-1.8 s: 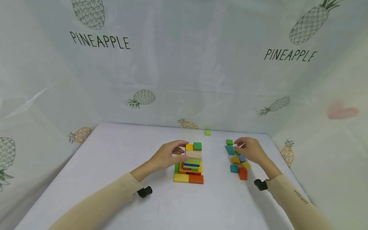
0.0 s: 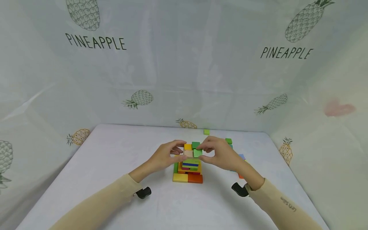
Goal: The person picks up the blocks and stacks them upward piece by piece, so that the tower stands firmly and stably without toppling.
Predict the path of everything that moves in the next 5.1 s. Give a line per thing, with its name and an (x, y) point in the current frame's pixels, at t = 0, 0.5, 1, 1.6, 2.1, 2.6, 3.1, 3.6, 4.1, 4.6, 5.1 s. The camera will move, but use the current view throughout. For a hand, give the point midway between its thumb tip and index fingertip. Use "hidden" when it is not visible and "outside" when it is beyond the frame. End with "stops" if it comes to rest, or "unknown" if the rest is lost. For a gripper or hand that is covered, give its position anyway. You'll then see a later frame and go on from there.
light blue square block: (241, 157) (241, 157) (241, 157) (240, 157) (240, 149) (197, 140) (190, 142) (187, 144) stops
right hand: (200, 156) (198, 156) (232, 145) (243, 159) (241, 152) (199, 142) (191, 142) (188, 143) (187, 144) (195, 143) (195, 149)

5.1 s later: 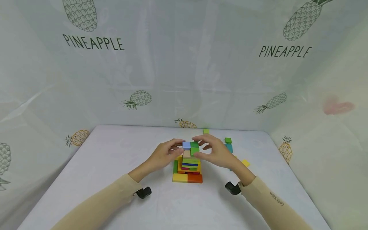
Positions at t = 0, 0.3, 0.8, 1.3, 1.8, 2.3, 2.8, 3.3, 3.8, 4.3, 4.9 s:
teal square block: (232, 167) (232, 167) (232, 167) (232, 167) (230, 167) (228, 168) (224, 159) (197, 152) (190, 151) (186, 151) (187, 152)
right hand: (194, 149) (195, 150) (196, 150) (229, 162) (235, 171) (231, 172) (227, 161) (201, 155) (194, 155) stops

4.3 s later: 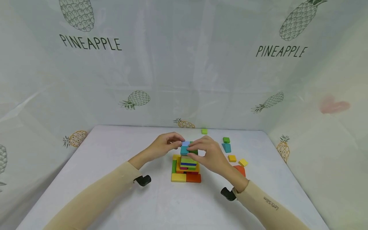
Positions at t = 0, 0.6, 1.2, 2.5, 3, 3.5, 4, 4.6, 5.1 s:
golden yellow square block: (232, 158) (232, 158) (232, 158) (232, 158) (230, 158) (229, 159) (227, 159) (207, 142) (188, 141)
left hand: (183, 144) (185, 150) (185, 152) (183, 155) (182, 154) (183, 147) stops
right hand: (188, 155) (191, 155) (196, 151) (234, 159) (233, 161) (232, 162) (231, 163) (210, 145) (191, 143)

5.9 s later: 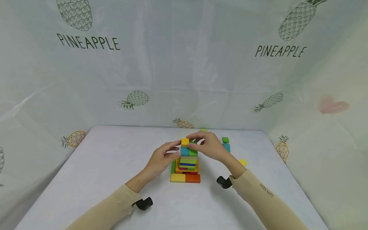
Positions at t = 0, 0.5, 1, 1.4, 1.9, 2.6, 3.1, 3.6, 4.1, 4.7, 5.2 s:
green square block: (225, 140) (225, 140) (225, 140) (224, 139) (211, 134) (193, 142) stops
right hand: (188, 143) (222, 139) (229, 141) (228, 140) (214, 136) (196, 144) (195, 144) (207, 132) (205, 134) stops

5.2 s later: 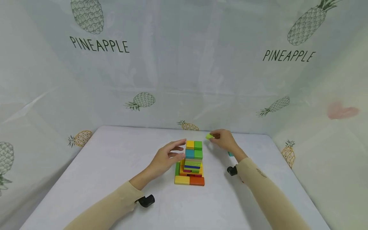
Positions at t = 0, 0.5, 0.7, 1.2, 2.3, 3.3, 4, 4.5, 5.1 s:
lime green square block: (209, 137) (196, 149) (193, 152) stops
pale yellow square block: (248, 166) (248, 166) (248, 166) (248, 166) (247, 166) (233, 151) (202, 152) stops
right hand: (212, 138) (198, 152) (194, 156) (192, 156) (253, 169) (236, 156) (205, 155) (203, 156) (226, 144)

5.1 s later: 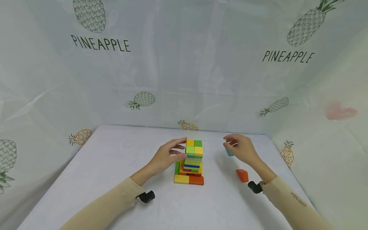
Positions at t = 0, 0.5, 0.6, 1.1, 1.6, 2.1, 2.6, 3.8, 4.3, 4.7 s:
teal triangular block: (229, 152) (230, 150) (229, 149) (223, 143) (201, 136) (195, 141) stops
red-orange triangular block: (243, 175) (243, 175) (243, 175) (243, 175) (243, 175) (243, 175) (243, 175) (243, 174) (241, 173) (234, 165)
right hand: (225, 144) (234, 152) (234, 153) (229, 146) (208, 139) (199, 143) (198, 143) (246, 176) (245, 178) (239, 169)

